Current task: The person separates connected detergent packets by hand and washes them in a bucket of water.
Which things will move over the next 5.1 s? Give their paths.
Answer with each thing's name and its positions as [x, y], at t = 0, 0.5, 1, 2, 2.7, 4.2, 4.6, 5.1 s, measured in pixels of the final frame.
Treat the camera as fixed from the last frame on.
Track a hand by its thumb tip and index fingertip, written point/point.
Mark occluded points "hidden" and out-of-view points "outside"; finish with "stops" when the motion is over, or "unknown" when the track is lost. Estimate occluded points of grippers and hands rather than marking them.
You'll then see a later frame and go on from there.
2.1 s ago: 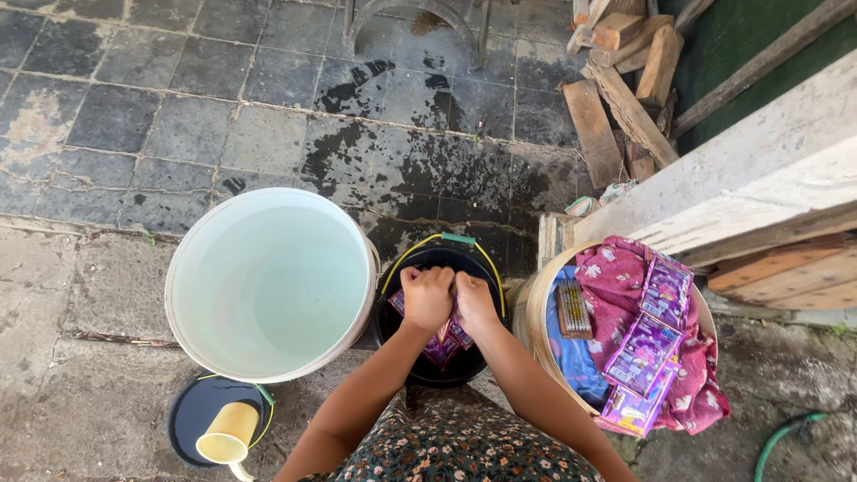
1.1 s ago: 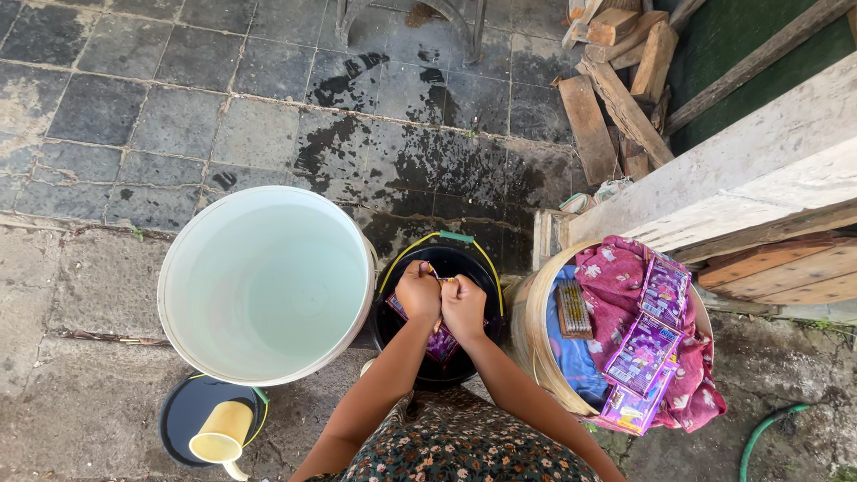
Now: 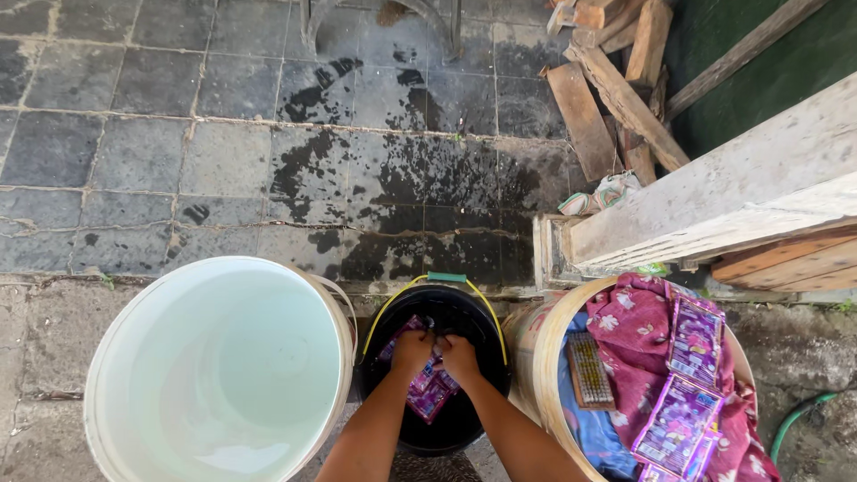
purple detergent packet: [437, 364] [429, 357] [420, 361] [426, 370] [437, 336] [429, 366] [431, 360] [428, 338]
purple detergent packet: [400, 340] [401, 311] [399, 312] hidden hidden hidden hidden hidden
purple detergent packet: [428, 395] [429, 381] [437, 391] [430, 398] [434, 394] [432, 400] [417, 412] [417, 412]
left hand: [434, 331]/[430, 343] [432, 315]/[431, 328] [440, 315]/[436, 321] [418, 324]/[413, 328] [433, 343]/[434, 343] [409, 361]/[411, 355] [420, 327]/[416, 341] [384, 308]/[426, 320]
right hand: [437, 336]/[432, 341] [437, 332]/[433, 330] [439, 333]/[440, 334] [446, 359]/[440, 368] [427, 338]/[426, 331] [434, 351]/[428, 337] [429, 349]/[431, 352] [443, 333]/[445, 338]

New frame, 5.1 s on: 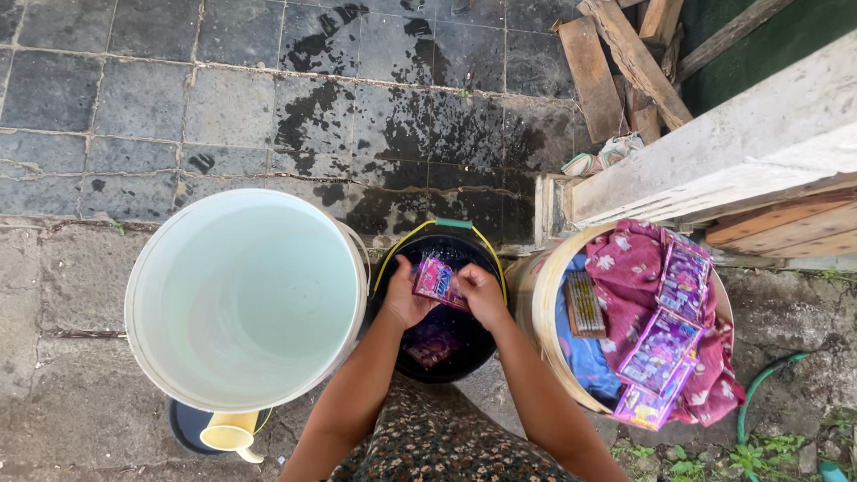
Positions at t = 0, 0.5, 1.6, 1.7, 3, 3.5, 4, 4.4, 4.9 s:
purple detergent packet: [439, 283] [448, 290] [436, 286] [435, 288] [447, 287] [455, 287] [449, 299] [445, 305] [450, 289]
left hand: [397, 256]/[437, 266] [444, 280]/[446, 287] [418, 255]/[429, 284] [421, 257]/[427, 283] [454, 291]/[447, 285] [445, 275]/[445, 276] [448, 285]/[447, 282] [455, 293]/[451, 291] [453, 309]/[456, 284]
right hand: [453, 277]/[455, 282] [457, 283]/[454, 290] [432, 287]/[443, 298] [432, 288]/[442, 299] [454, 294]/[463, 292] [473, 286]/[469, 289] [458, 289]/[457, 289] [454, 296]/[451, 292] [449, 295]/[458, 296]

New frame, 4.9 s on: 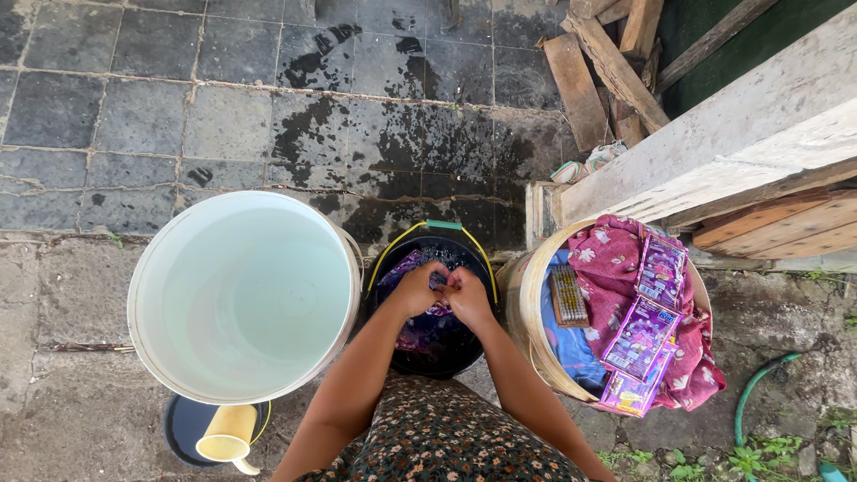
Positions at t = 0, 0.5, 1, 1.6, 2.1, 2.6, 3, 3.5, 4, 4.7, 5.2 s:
purple detergent packet: [441, 281] [469, 228] hidden hidden hidden hidden hidden hidden hidden hidden hidden
purple detergent packet: [402, 270] [402, 270] [402, 270] [427, 268] [441, 284] [453, 304] [454, 310] [454, 302] [463, 298] [454, 282] [444, 265]
left hand: [444, 300]/[445, 276] [430, 249]/[430, 242] [420, 279]/[416, 266] [428, 299]/[426, 258] [439, 275]/[438, 274] [453, 297]/[448, 289] [436, 286]/[445, 289] [445, 290]/[445, 291] [453, 283]/[454, 284] [429, 240]/[429, 242] [408, 246]/[409, 253]
right hand: [440, 287]/[449, 288] [487, 247]/[493, 240] [415, 262]/[423, 252] [434, 287]/[442, 279] [455, 275]/[459, 272] [460, 292]/[455, 288] [459, 288]/[462, 285] [450, 286]/[454, 280] [464, 271]/[472, 292] [477, 265]/[466, 271] [465, 272]/[457, 263]

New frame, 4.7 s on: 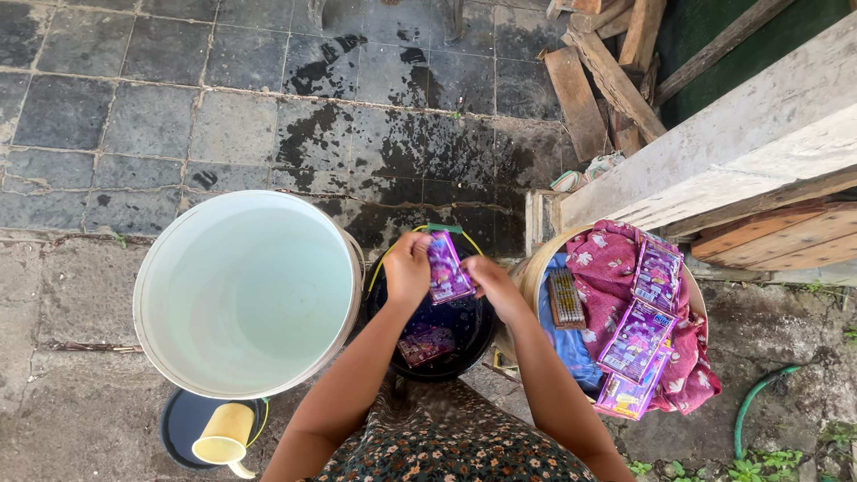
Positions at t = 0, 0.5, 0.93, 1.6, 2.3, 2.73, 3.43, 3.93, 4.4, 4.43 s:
purple detergent packet: [447, 268] [439, 253] [449, 289] [444, 293] [446, 283] [444, 284] [443, 282] [445, 274] [434, 274] [437, 270]
left hand: [426, 236]/[425, 238] [405, 243]/[406, 250] [449, 285]/[446, 276] [440, 280]/[439, 280] [442, 262]/[447, 258] [444, 262]/[447, 259] [434, 278]/[438, 278] [435, 270]/[443, 266] [452, 262]/[459, 254] [457, 260]/[463, 251]
right hand: [472, 262]/[461, 269] [461, 269]/[452, 260] [461, 278]/[462, 278] [450, 282]/[447, 292] [460, 258]/[461, 271] [467, 257]/[465, 266] [447, 277]/[451, 273] [448, 271]/[448, 271] [469, 266]/[475, 262] [470, 264]/[475, 260]

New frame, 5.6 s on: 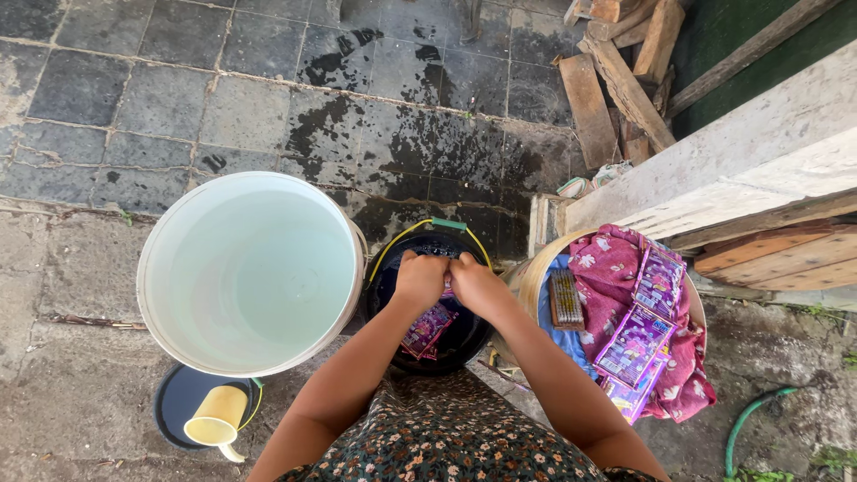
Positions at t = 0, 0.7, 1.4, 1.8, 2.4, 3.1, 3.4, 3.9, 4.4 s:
purple detergent packet: [447, 285] [456, 293] [454, 278] [440, 297] [443, 279] [443, 301] [443, 307] [442, 313] [455, 292]
left hand: [439, 276]/[443, 278] [449, 274]/[455, 272] [445, 257]/[448, 253] [445, 257]/[460, 246] [449, 270]/[451, 268] [437, 282]/[438, 288] [438, 289]/[440, 291] [448, 290]/[447, 293] [457, 272]/[457, 269]
right hand: [453, 276]/[455, 274] [459, 268]/[465, 282] [460, 264]/[459, 261] [467, 263]/[459, 273] [461, 266]/[457, 258] [452, 286]/[455, 279] [447, 292]/[454, 285] [457, 290]/[465, 305] [466, 262]/[470, 278]

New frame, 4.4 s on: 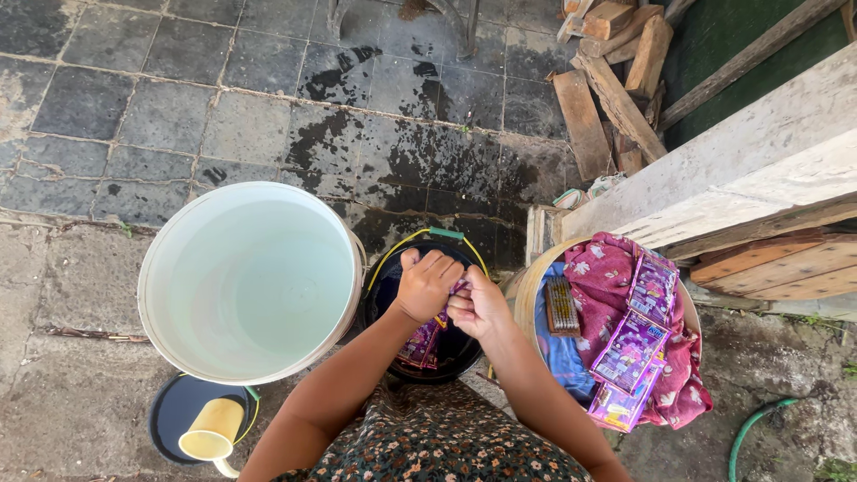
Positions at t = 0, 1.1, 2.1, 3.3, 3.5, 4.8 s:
purple detergent packet: [454, 299] [456, 308] [459, 292] [449, 270] [449, 270] [443, 282]
left hand: [456, 278]/[456, 275] [453, 283]/[456, 285] [463, 274]/[467, 262] [445, 284]/[444, 277] [440, 288]/[443, 286] [428, 293]/[427, 297]
right hand: [465, 270]/[469, 285] [462, 286]/[470, 283] [468, 263]/[479, 281] [466, 263]/[463, 265] [450, 282]/[448, 279] [463, 280]/[456, 275]

